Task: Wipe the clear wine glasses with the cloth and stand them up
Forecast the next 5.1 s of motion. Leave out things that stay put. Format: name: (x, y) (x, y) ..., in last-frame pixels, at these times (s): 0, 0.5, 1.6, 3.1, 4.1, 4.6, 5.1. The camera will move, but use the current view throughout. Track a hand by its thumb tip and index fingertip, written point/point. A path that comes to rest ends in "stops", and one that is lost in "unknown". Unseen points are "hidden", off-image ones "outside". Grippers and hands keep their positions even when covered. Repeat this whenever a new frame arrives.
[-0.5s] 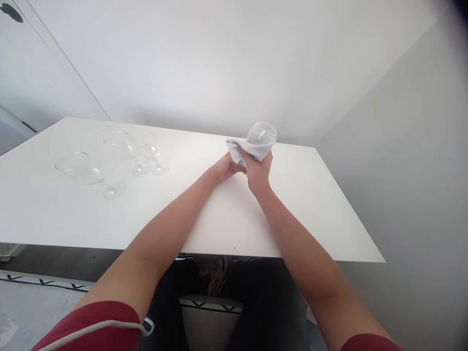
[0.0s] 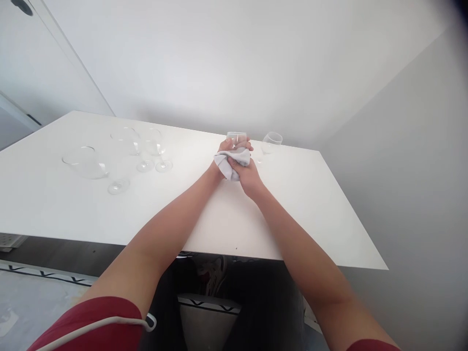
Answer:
white cloth: (230, 162) (232, 161) (252, 160) hidden (223, 199) (227, 193) (225, 194)
left hand: (230, 133)/(244, 139) (220, 129)/(230, 136) (228, 134)/(225, 125) (245, 151)/(241, 142) (232, 152)/(231, 147) (212, 147)/(216, 151) (155, 159)/(153, 161)
right hand: (227, 156)/(229, 155) (232, 152)/(229, 160) (253, 146)/(246, 156) unknown

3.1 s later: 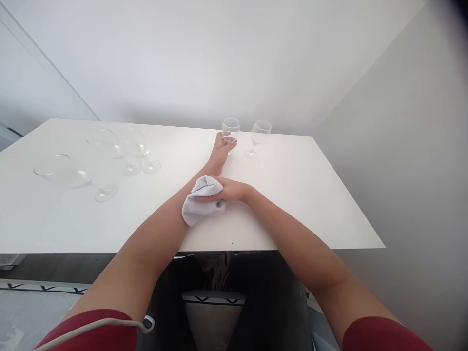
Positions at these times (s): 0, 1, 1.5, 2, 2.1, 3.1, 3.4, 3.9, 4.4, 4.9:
white cloth: hidden (214, 196) (218, 190) (216, 190) (216, 189) (198, 179) (213, 179) (202, 177) (198, 163) (199, 170)
clear wine glass: (140, 150) (140, 150) (140, 150) (140, 150) (138, 149) (179, 160) (179, 162) (170, 164) (184, 159) (187, 161)
left hand: (235, 144)/(230, 135) (221, 147)/(219, 141) (200, 143)/(204, 147) (140, 161)/(139, 163) (136, 157)/(138, 157) (176, 145)/(178, 156) (177, 146)/(179, 156) (168, 146)/(173, 152) (185, 147)/(189, 154) (187, 147)/(189, 153)

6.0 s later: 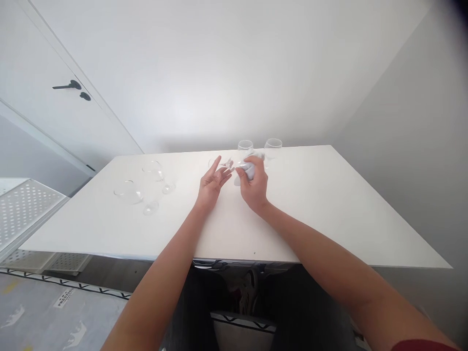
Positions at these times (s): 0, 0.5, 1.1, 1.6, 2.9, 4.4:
white cloth: (249, 167) (251, 166) (244, 171) (243, 170) (229, 178) (226, 199)
clear wine glass: (235, 166) (242, 167) (225, 166) (226, 166) (234, 169) (215, 176)
left hand: (220, 172)/(221, 159) (236, 179)/(231, 190) (226, 175)/(226, 189) (223, 174)/(225, 187) unknown
right hand: (240, 168)/(244, 161) (245, 168)/(249, 158) (247, 159)/(259, 156) (252, 158)/(252, 170) (226, 178)/(230, 167) (228, 171)/(224, 191)

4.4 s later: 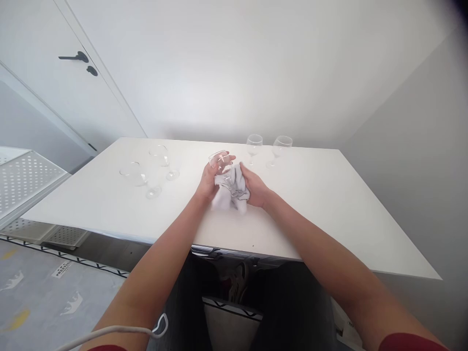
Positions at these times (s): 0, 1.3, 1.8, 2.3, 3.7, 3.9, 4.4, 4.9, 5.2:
white cloth: (230, 190) (250, 166) (225, 187) (253, 191) (232, 186) (235, 187) (225, 191) (225, 172) (236, 165)
clear wine glass: (222, 166) (219, 163) (223, 165) (271, 163) (284, 167) stops
clear wine glass: (138, 178) (138, 178) (138, 178) (138, 178) (138, 178) (138, 178) (138, 178) (202, 179) (216, 163)
left hand: (216, 160)/(226, 154) (213, 158)/(214, 146) (231, 166)/(224, 148) (230, 162)/(227, 156) (199, 167)/(201, 183) (149, 187)/(149, 191) (113, 181)/(140, 174) (201, 180)/(196, 170) (223, 162)/(218, 155)
right hand: (236, 163)/(228, 182) (244, 161)/(244, 170) (226, 193)/(225, 189) (247, 193)/(249, 190) (234, 169)/(222, 171) (234, 169)/(223, 171) (234, 179)/(233, 177) (229, 172)/(229, 169) (235, 163)/(238, 164)

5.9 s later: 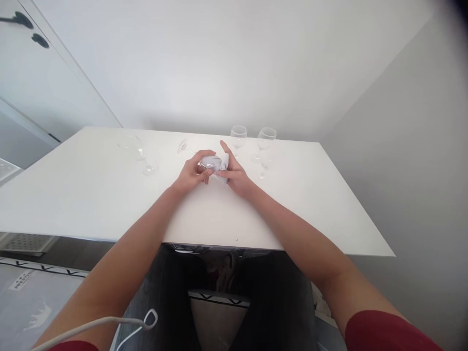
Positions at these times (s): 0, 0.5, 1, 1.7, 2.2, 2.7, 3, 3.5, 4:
white cloth: (215, 165) (215, 166) (221, 166) (211, 169) (226, 155) (235, 148) (229, 156) (229, 160) (226, 167)
clear wine glass: (205, 162) (204, 160) (207, 160) (205, 163) (213, 153) (216, 148) (220, 154) (222, 158) (226, 166)
left hand: (215, 170)/(215, 155) (214, 162)/(212, 157) (211, 161)/(215, 149) (205, 152)/(207, 153) (218, 164)/(213, 152) (207, 156)/(206, 163) (209, 158)/(209, 171) (217, 165)/(212, 180) (218, 170)/(211, 184)
right hand: (218, 170)/(221, 141) (219, 161)/(215, 147) (226, 156)/(222, 146) (209, 174)/(205, 155) (223, 161)/(219, 151) (239, 155)/(239, 137) (238, 147)/(226, 150) (237, 146)/(218, 148) (238, 144)/(217, 150)

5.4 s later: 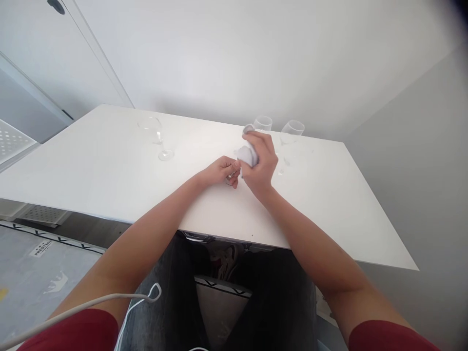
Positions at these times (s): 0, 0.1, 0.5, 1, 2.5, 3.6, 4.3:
white cloth: (247, 153) (253, 158) (233, 152) (222, 169) (238, 178) (211, 204) (211, 202)
clear wine glass: (249, 156) (250, 157) (241, 141) (223, 151) (218, 147) (238, 154) (251, 152)
left hand: (244, 164)/(231, 178) (243, 164)/(230, 179) (239, 152)/(238, 157) (226, 138)/(229, 137) (226, 150)/(226, 137) (245, 167)/(240, 157) (242, 177)/(242, 162)
right hand: (241, 150)/(242, 135) (255, 144)/(247, 137) (234, 149)/(235, 150) (218, 163)/(222, 167) (231, 158)/(234, 161) (212, 204)/(211, 205) (211, 202)/(211, 202)

